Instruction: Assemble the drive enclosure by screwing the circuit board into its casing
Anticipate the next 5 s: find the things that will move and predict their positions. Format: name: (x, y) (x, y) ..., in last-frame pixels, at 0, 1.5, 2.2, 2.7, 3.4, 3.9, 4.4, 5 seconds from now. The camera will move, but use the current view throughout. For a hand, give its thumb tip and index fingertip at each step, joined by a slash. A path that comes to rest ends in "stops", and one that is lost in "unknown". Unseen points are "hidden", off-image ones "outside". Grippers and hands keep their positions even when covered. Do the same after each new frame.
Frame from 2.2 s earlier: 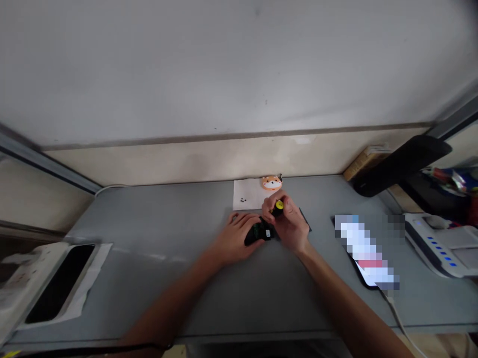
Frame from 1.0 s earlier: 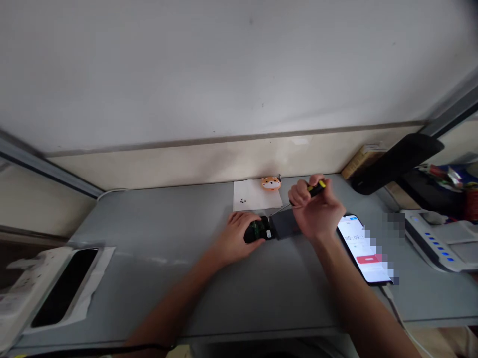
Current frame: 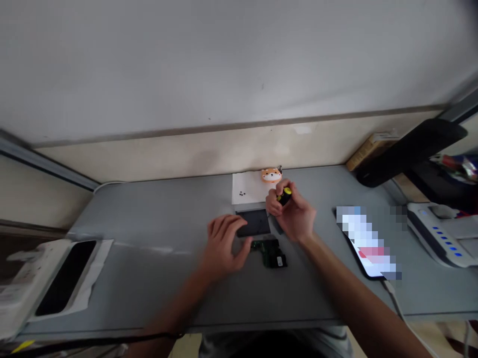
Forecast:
black and yellow screwdriver: (284, 198) (341, 181) (294, 203) (290, 203) (289, 202) (286, 203) stops
black enclosure base tray: (253, 223) (253, 223) (247, 218) (248, 217) (248, 212) (249, 218) stops
dark gray enclosure cover: (278, 225) (278, 225) (282, 217) (277, 214) stops
left hand: (248, 238)/(249, 227) (241, 208)/(243, 205) (233, 208)/(239, 212) (232, 206)/(239, 205) (268, 248)/(269, 235) (234, 210)/(239, 213) (233, 212)/(236, 219) (233, 212)/(236, 219)
right hand: (287, 180)/(282, 197) (363, 160)/(348, 173) (282, 211)/(280, 205) (277, 208)/(277, 204) (276, 206)/(277, 203) (276, 201)/(274, 202) stops

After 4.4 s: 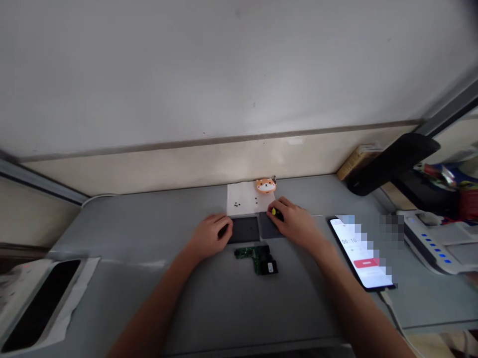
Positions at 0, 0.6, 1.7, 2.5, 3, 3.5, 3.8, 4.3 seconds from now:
black and yellow screwdriver: (279, 215) (279, 215) (279, 215) (295, 254) (276, 231) (286, 227) (292, 229) (278, 266)
dark gray enclosure cover: (270, 227) (271, 228) (271, 228) (271, 228) (268, 226) (270, 225) (274, 227) (280, 226)
left hand: (227, 224)/(231, 231) (227, 224)/(231, 231) (228, 224)/(232, 231) (224, 216)/(229, 219) (227, 224)/(233, 226) (225, 225)/(230, 231) (227, 222)/(233, 225) (220, 226)/(223, 228)
right hand: (270, 212)/(268, 213) (271, 212)/(267, 214) (270, 213)/(268, 214) (287, 251)/(273, 245) (272, 229)/(265, 227) (280, 221)/(274, 222) (284, 222)/(278, 223) (262, 267)/(261, 256)

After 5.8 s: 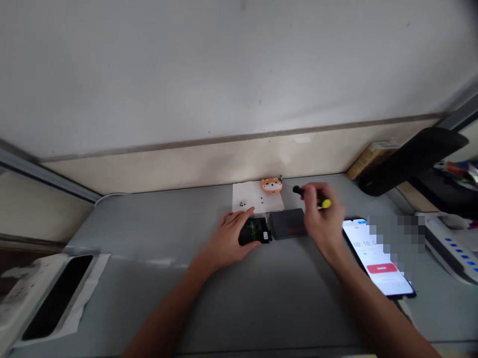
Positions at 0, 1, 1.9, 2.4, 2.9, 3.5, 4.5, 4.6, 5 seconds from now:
black and yellow screwdriver: (308, 195) (296, 203) (288, 222) (288, 222) (291, 221) (280, 213) (275, 212) (281, 210) (280, 211)
left hand: (255, 239)/(255, 211) (257, 241)/(257, 209) (252, 227)/(252, 229) (252, 228)/(254, 228) (260, 244)/(261, 221) (260, 242)/(262, 227) stops
right hand: (310, 187)/(301, 196) (299, 191)/(292, 204) (288, 205)/(284, 223) (287, 205)/(285, 223) (280, 208)/(283, 225) (268, 201)/(278, 216) (281, 197)/(278, 206) (276, 200)/(283, 208) (274, 200)/(283, 205)

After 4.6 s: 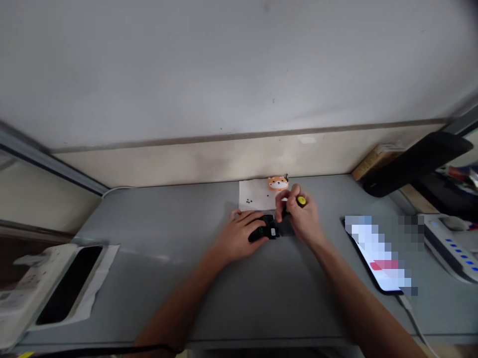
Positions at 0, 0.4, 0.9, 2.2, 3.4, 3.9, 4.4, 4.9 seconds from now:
black and yellow screwdriver: (291, 206) (290, 207) (294, 205) (293, 190) (282, 202) (284, 201) (277, 203) (271, 205)
tiny black screw: (267, 196) (267, 196) (267, 196) (265, 196) (252, 212) (252, 212) hidden hidden
left hand: (266, 236)/(267, 227) (267, 236)/(267, 226) (268, 236)/(267, 226) (248, 216)/(253, 215) (249, 212)/(250, 214) (249, 213)/(249, 213) (240, 215)/(246, 216) (242, 217)/(248, 220)
right hand: (288, 195)/(291, 204) (286, 195)/(292, 201) (286, 197)/(285, 208) (296, 184)/(293, 186) (291, 193)/(284, 196) (294, 191)/(287, 195) (280, 197)/(277, 199) (266, 199)/(271, 204)

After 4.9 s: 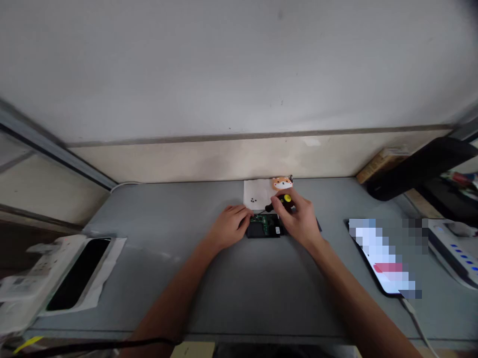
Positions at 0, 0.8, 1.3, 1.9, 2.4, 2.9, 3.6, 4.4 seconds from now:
black and yellow screwdriver: (277, 204) (274, 199) (277, 198) (277, 200) (274, 197) (271, 197) (320, 223) (314, 200)
dark gray enclosure cover: (299, 222) (299, 222) (299, 222) (299, 222) (299, 222) (299, 222) (302, 223) (274, 227)
left hand: (247, 215)/(253, 219) (247, 218)/(255, 218) (248, 217)/(255, 218) (247, 217)/(256, 217) (247, 215)/(254, 216) (246, 217)/(255, 216) (253, 240)/(259, 215) (259, 242)/(263, 215)
right hand: (272, 198)/(276, 202) (265, 185)/(273, 192) (271, 183)/(276, 192) (282, 178)/(275, 189) (280, 181)/(271, 191) (263, 188)/(264, 187) (303, 231)/(294, 215) (319, 184)/(298, 187)

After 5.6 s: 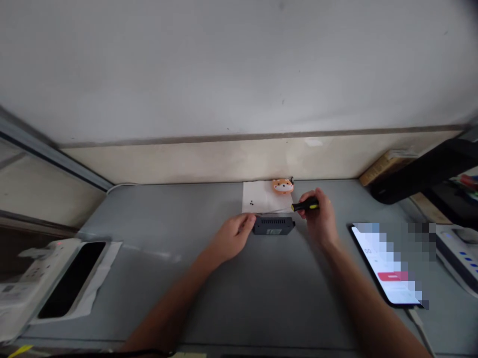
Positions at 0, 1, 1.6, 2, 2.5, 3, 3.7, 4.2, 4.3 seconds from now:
black and yellow screwdriver: (300, 207) (295, 211) (293, 213) (296, 212) (292, 213) (292, 204) (288, 201) (315, 211) (314, 211)
left hand: (253, 216)/(259, 224) (256, 228)/(261, 224) (258, 228)/(260, 227) (259, 227)/(260, 228) (258, 227)/(260, 227) (258, 227)/(260, 229) (252, 225)/(255, 232) (263, 228)/(268, 229) (266, 228)/(270, 230)
right hand: (314, 186)/(302, 203) (304, 191)/(295, 208) (302, 192)/(291, 209) (303, 190)/(295, 208) (299, 192)/(292, 208) (300, 189)/(290, 202) (295, 190)/(283, 199) (327, 196)/(322, 206) (325, 196)/(320, 207)

